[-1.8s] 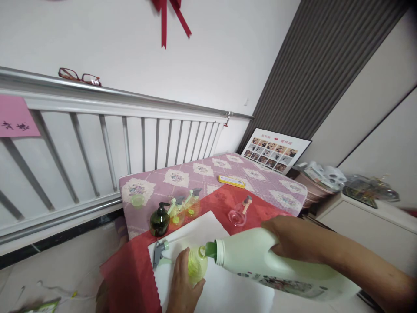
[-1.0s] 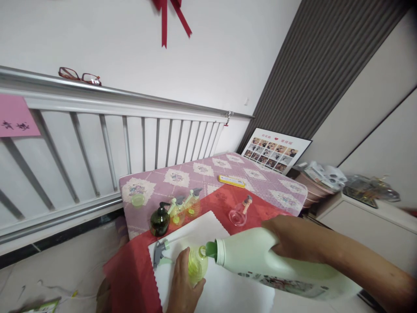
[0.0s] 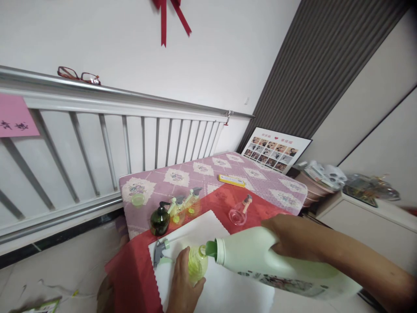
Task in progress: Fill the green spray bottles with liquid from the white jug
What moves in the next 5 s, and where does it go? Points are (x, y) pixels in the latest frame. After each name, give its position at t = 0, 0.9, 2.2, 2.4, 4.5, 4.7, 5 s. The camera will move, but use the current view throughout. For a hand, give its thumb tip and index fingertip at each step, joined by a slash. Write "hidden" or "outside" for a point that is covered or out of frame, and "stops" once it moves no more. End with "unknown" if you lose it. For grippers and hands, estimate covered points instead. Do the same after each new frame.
white detergent jug: (275, 259) hidden (275, 259) (275, 259) (274, 266) (271, 269) (269, 260)

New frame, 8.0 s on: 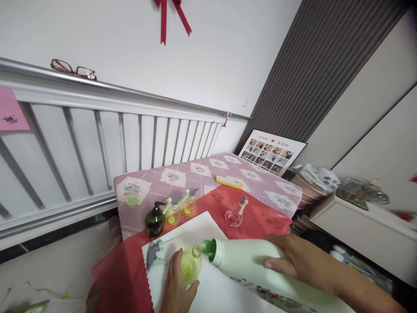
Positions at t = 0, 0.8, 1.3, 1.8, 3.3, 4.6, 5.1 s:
white detergent jug: (265, 271) (265, 269) (266, 268) (267, 267) (272, 269) stops

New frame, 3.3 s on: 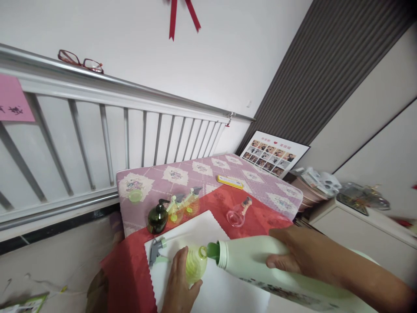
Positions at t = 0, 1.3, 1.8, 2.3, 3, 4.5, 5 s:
white detergent jug: (280, 271) (285, 274) (285, 274) (285, 274) (284, 274) (281, 279) (259, 255)

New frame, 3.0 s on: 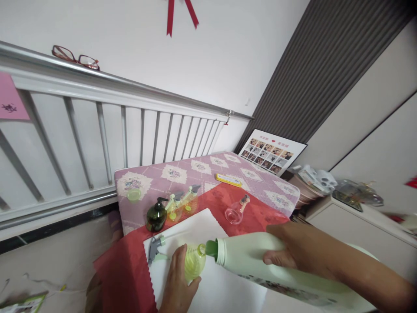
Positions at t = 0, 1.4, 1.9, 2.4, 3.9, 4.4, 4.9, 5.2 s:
white detergent jug: (280, 268) (277, 273) (256, 251) (254, 264) (262, 268) (264, 273) (294, 278) (294, 278)
gray and green trigger spray head: (156, 249) (156, 249) (156, 249) (156, 249) hidden (144, 242) (167, 232) (217, 236)
right hand: (267, 254)/(277, 252) (264, 257)/(272, 255) (257, 243)/(254, 242) (250, 263)/(249, 259) stops

